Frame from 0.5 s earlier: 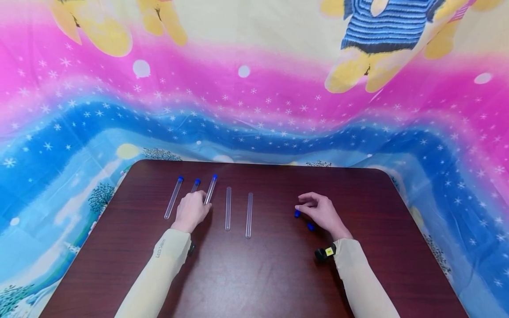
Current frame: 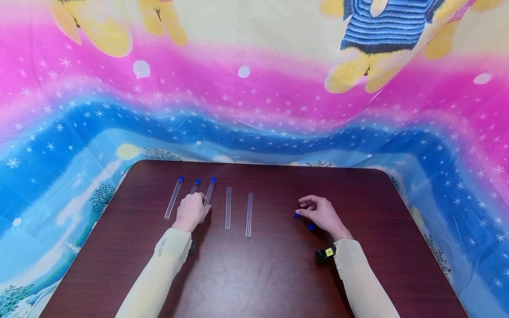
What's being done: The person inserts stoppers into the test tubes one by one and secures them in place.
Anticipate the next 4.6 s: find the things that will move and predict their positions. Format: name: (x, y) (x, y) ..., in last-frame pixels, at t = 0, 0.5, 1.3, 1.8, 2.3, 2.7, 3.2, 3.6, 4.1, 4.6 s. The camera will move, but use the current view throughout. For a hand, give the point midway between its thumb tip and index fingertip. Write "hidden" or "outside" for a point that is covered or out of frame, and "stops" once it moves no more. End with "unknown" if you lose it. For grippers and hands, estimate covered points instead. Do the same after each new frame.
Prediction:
left hand: (210, 202) (210, 202) (208, 202) (210, 197) (219, 196) (226, 198) (231, 203) (231, 209) stops

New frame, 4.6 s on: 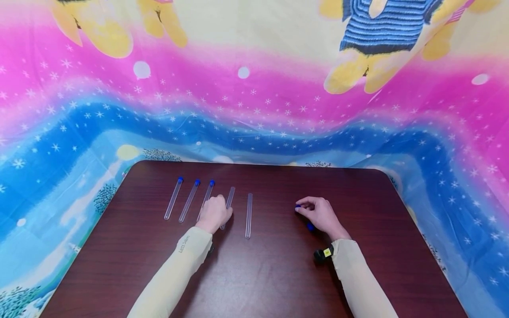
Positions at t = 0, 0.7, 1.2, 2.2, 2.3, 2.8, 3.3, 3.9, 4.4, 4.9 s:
clear test tube: (227, 208) (224, 195) (224, 192) (229, 188) (230, 188) (234, 189) (237, 189) (240, 190) stops
blue stopper: (297, 207) (298, 205) (299, 205) (299, 202) (299, 202) (298, 200) (295, 198) (293, 193) (292, 190) (292, 188)
left hand: (229, 207) (225, 196) (226, 194) (232, 190) (233, 191) (238, 191) (240, 191) (242, 192) stops
right hand: (299, 208) (300, 206) (301, 205) (301, 202) (301, 202) (300, 200) (298, 199) (296, 194) (295, 190) (294, 188)

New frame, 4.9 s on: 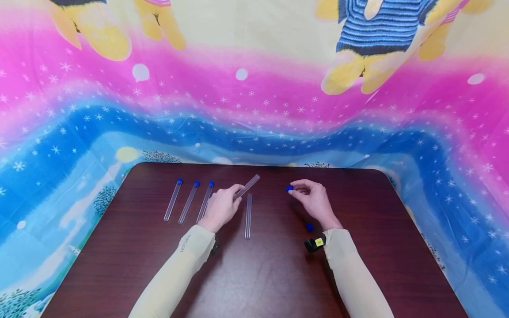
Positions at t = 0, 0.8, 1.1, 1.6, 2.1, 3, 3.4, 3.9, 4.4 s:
clear test tube: (243, 191) (245, 192) (246, 193) (247, 195) (248, 195) (252, 196) stops
blue stopper: (290, 188) (290, 186) (289, 185) (285, 183) (284, 183) (278, 182) (277, 183) stops
left hand: (245, 193) (247, 195) (248, 196) (249, 197) (251, 197) (253, 198) stops
right hand: (293, 188) (292, 187) (292, 186) (289, 184) (287, 182) (281, 182) (280, 182) stops

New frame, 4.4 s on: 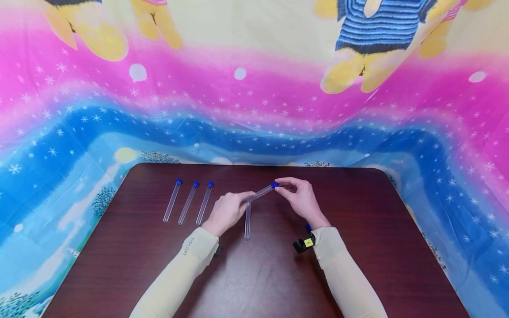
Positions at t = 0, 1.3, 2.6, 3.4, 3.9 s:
right hand: (278, 185) (277, 189) (277, 180) (274, 176) (274, 174)

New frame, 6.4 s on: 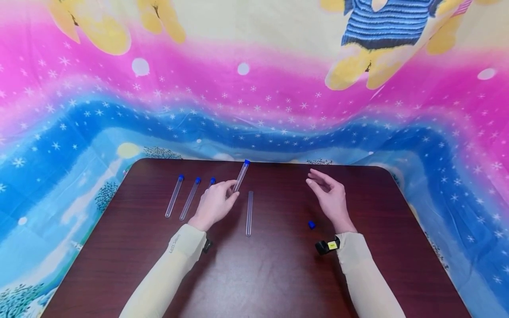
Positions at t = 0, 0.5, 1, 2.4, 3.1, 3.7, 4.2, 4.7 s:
clear test tube: (239, 181) (234, 184) (230, 191) (224, 202) stops
blue stopper: (247, 163) (241, 166) (236, 172) (229, 182) stops
blue stopper: (312, 225) (312, 225) (312, 225) (312, 225) (310, 224) (310, 223) (310, 219) (311, 212)
left hand: (241, 188) (236, 191) (232, 196) (227, 199) (226, 200) (228, 195) (235, 192) (242, 195)
right hand: (313, 175) (315, 180) (314, 186) (312, 212) (313, 224) (313, 225) (313, 222) (314, 215)

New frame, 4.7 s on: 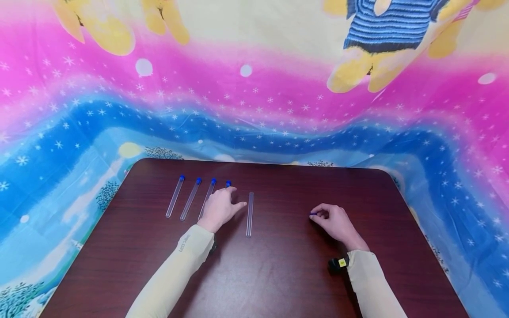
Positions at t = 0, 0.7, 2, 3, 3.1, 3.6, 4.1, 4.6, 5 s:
clear test tube: (250, 215) (250, 215) (250, 214) (251, 206) (251, 205) (251, 200) stops
left hand: (243, 196) (253, 204) (253, 210) (252, 207) (252, 206) (253, 202) stops
right hand: (314, 217) (316, 210) (316, 211) (316, 211) (316, 211) (315, 211) (318, 211) (316, 210) (314, 206)

